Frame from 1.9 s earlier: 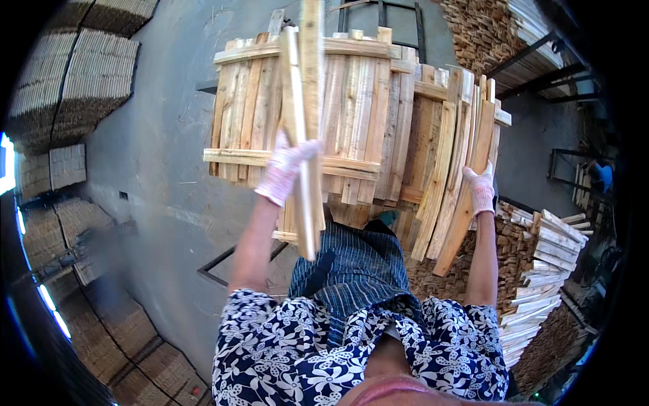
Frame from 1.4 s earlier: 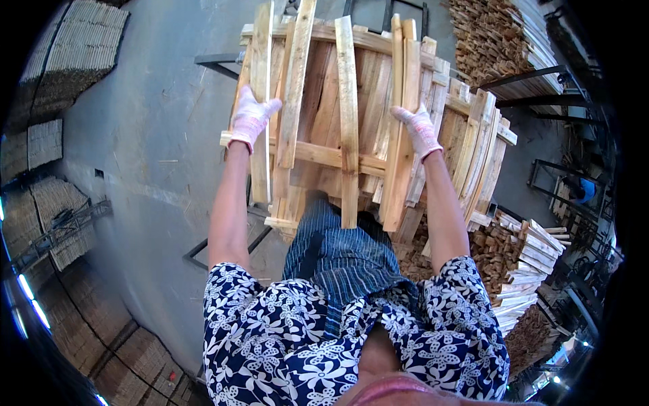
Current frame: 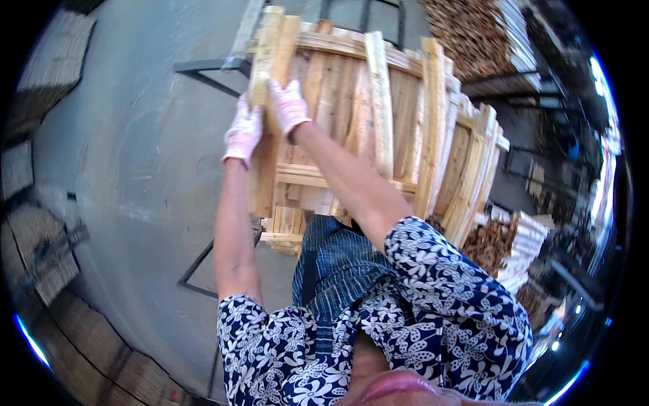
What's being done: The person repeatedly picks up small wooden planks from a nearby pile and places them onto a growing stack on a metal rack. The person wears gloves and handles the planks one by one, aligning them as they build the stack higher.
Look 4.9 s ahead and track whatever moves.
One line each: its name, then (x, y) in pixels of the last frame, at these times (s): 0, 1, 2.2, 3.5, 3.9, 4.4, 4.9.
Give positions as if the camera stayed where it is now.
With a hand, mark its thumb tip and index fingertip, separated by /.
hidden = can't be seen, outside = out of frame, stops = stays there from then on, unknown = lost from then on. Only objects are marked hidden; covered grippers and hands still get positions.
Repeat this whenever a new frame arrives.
pale wooden plank: (381, 107) (329, 133) (274, 121) (266, 98) (319, 100) stops
small bunch of tan wooden planks: (431, 127) (425, 138) (307, 121) (199, 95) stops
pair of pale wooden planks: hidden hidden hidden hidden (435, 182) (389, 164) (363, 163)
light wooden planks: hidden hidden hidden hidden (454, 187) (438, 182) (427, 149)
left hand: (269, 105)/(255, 92) (343, 138)/(324, 98) (281, 135)/(269, 102) (269, 140)/(248, 112) (313, 149)/(306, 120) (417, 170)/(390, 147) (385, 169)/(363, 149)
right hand: (281, 81)/(298, 81) (409, 133)/(436, 113) (293, 115)/(323, 87) (312, 131)/(311, 103) (455, 179)/(469, 177) (441, 162)/(452, 154) (415, 167)/(440, 155)

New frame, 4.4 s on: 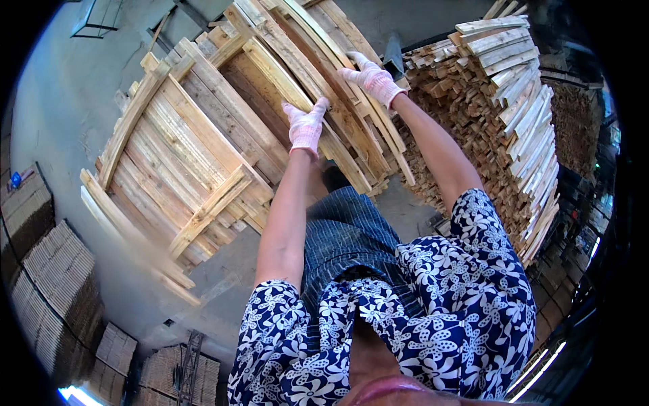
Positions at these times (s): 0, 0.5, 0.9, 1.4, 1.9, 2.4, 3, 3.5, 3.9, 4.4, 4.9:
pair of pale wooden planks: (304, 112) (278, 139) (184, 206) (164, 200) (152, 191) (132, 224) stops
light wooden planks: (357, 89) (312, 77) (309, 82) (199, 135) (185, 138) (135, 197) (137, 212) stops
small bunch of wooden planks: hidden hidden hidden hidden hidden (296, 74) (296, 74) (310, 81) (273, 103) (171, 169) (158, 168)
pale wooden plank: hidden hidden hidden hidden hidden hidden (326, 62) (338, 62) (341, 72) (347, 66) (338, 60)
left hand: (325, 101)/(288, 101) (292, 133)/(263, 131) (196, 202)/(171, 205) (157, 175)/(127, 184) (155, 175)/(122, 169) (133, 230)/(130, 223) (172, 199)/(162, 182) (307, 78)/(301, 82) (278, 99)/(271, 100) (171, 170)/(150, 175) (172, 167)/(140, 162)
right hand: (341, 71)/(349, 52) (319, 102)/(331, 69) (323, 115)/(328, 78) (199, 146)/(193, 106) (201, 158)/(192, 125) (149, 219)/(138, 193) (314, 82)/(328, 59) (346, 90)/(354, 69) (340, 109)/(348, 77) (362, 90)/(364, 63) (346, 96)/(355, 66)

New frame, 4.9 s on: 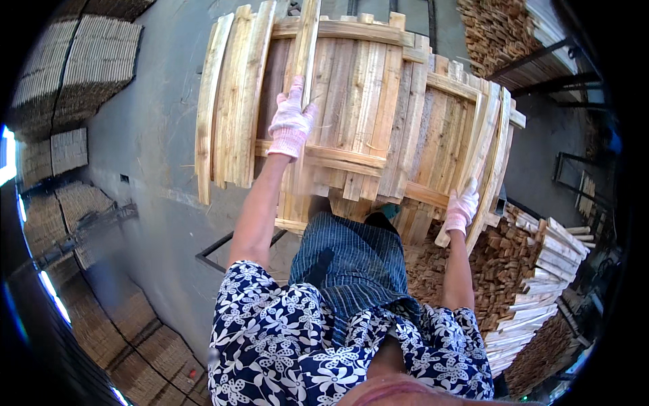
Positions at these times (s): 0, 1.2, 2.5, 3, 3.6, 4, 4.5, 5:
pale wooden plank: (208, 107) (200, 107) (223, 100) (223, 100) (223, 100) hidden hidden hidden
small bunch of wooden planks: (301, 96) (247, 92) (247, 92) hidden hidden hidden hidden hidden
pale wooden plank: (475, 162) (270, 83) (285, 89) (285, 89) (285, 89) hidden hidden hidden
pair of long wooden planks: (494, 167) (494, 167) (323, 121) (276, 106) (265, 99) (235, 95) stops
left hand: (313, 108)/(295, 77) (196, 117)/(193, 107) (264, 128)/(251, 112) (210, 78)/(212, 79) (208, 78)/(209, 78) (237, 85)/(236, 70) (525, 222)/(531, 209) (547, 212)/(545, 188)
right hand: (453, 188)/(476, 175) (255, 121)/(277, 95) (309, 94)/(335, 64) (301, 101)/(321, 88) (285, 107)/(305, 97) (332, 156)/(346, 138) (508, 238)/(507, 237) (539, 230)/(523, 241)

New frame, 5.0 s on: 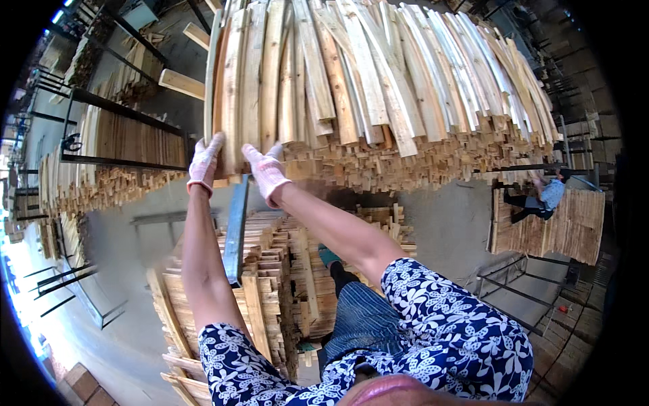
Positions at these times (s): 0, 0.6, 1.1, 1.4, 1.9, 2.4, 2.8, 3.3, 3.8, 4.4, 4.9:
thick bundle of wooden planks: (235, 86) (254, 100) (279, 212) (291, 247) (201, 337) (209, 334) (205, 333) (204, 332) (207, 340) (211, 357) (212, 346)
left hand: (228, 129)/(208, 131) (266, 127)/(238, 130) (313, 248)/(288, 228) (343, 272)/(302, 240) (253, 321)/(241, 322) (245, 333)/(237, 340) (239, 333)/(232, 334) (243, 331)/(236, 330) (243, 336)/(228, 341) (217, 357)/(211, 356) (222, 336)/(199, 347)
right hand: (255, 140)/(289, 138) (284, 138)/(295, 131) (337, 240)/(331, 222) (340, 264)/(333, 233) (242, 326)/(227, 297) (238, 288)/(221, 271) (234, 299)/(218, 276) (229, 324)/(202, 308) (225, 328)/(209, 302) (226, 345)/(216, 320) (215, 286)/(195, 273)

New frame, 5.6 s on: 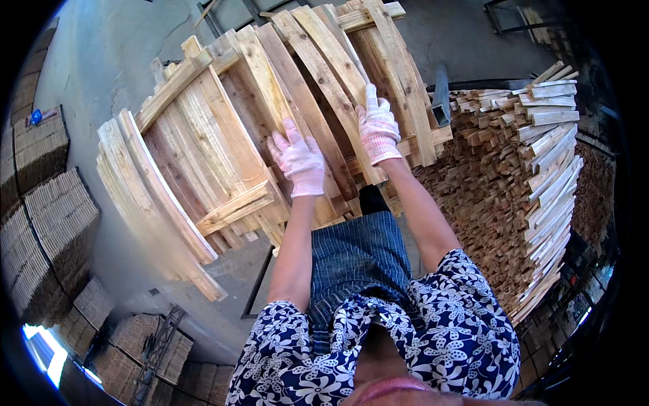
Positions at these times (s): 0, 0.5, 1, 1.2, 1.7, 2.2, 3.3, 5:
thick bundle of wooden planks: (316, 112) (322, 108) (341, 99) (327, 92) (324, 105) stops
bundle of wooden planks: hidden hidden hidden hidden hidden (550, 109) (560, 112) (412, 97)
left hand: (310, 136)/(287, 118) (321, 133)/(305, 113) (371, 101)/(364, 83) (345, 129)/(324, 107) (339, 128)/(317, 108) (329, 123)/(308, 105) (538, 113)/(537, 83) (413, 163)/(382, 153)
right hand: (357, 108)/(372, 87) (350, 125)/(344, 103) (400, 67)/(405, 66) (354, 82)/(364, 81) (455, 94)/(456, 86) (521, 157)/(526, 151) (520, 133)/(534, 137) (412, 115)/(422, 88)

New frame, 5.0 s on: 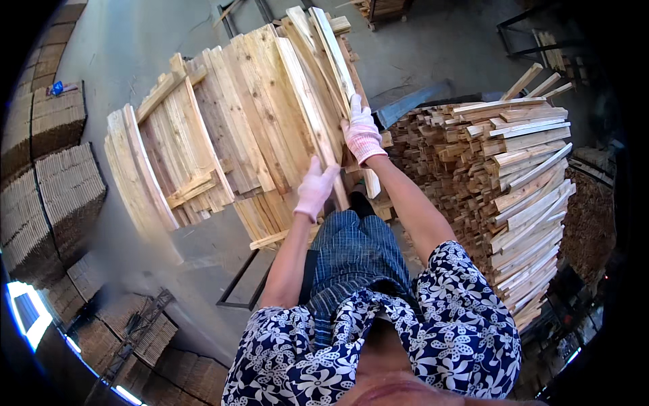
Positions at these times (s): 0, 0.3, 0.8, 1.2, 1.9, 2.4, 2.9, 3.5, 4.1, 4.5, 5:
bundle of wooden planks: (324, 101) (314, 97) (318, 89) (303, 89) (311, 93) (288, 87) (298, 83) (324, 89) stops
narrow whitish wooden plank: (347, 96) (342, 90) (339, 86) (313, 85) (308, 96) (345, 89) (342, 98) (279, 130) (282, 132) (285, 134) (288, 136)
slim bundle of wooden planks: hidden hidden hidden hidden hidden hidden hidden hidden (526, 116) (518, 117) (450, 157)
left hand: (335, 165)/(314, 156) (313, 165)/(295, 152) (338, 137)/(322, 120) (300, 130)/(287, 120) (289, 109)/(281, 103) (317, 128)/(301, 108) (337, 131)/(332, 115) (271, 105)/(261, 93) (501, 129)/(498, 98) (498, 128)/(489, 105) (421, 204)/(415, 195)
right hand: (345, 120)/(358, 93) (339, 97)/(346, 70) (340, 108)/(341, 87) (317, 116)/(317, 97) (282, 121)/(286, 123) (342, 127)/(340, 108) (355, 132)/(351, 114) (273, 156)/(267, 148) (495, 170)/(509, 168) (484, 176)/(493, 173) (456, 165)/(446, 154)

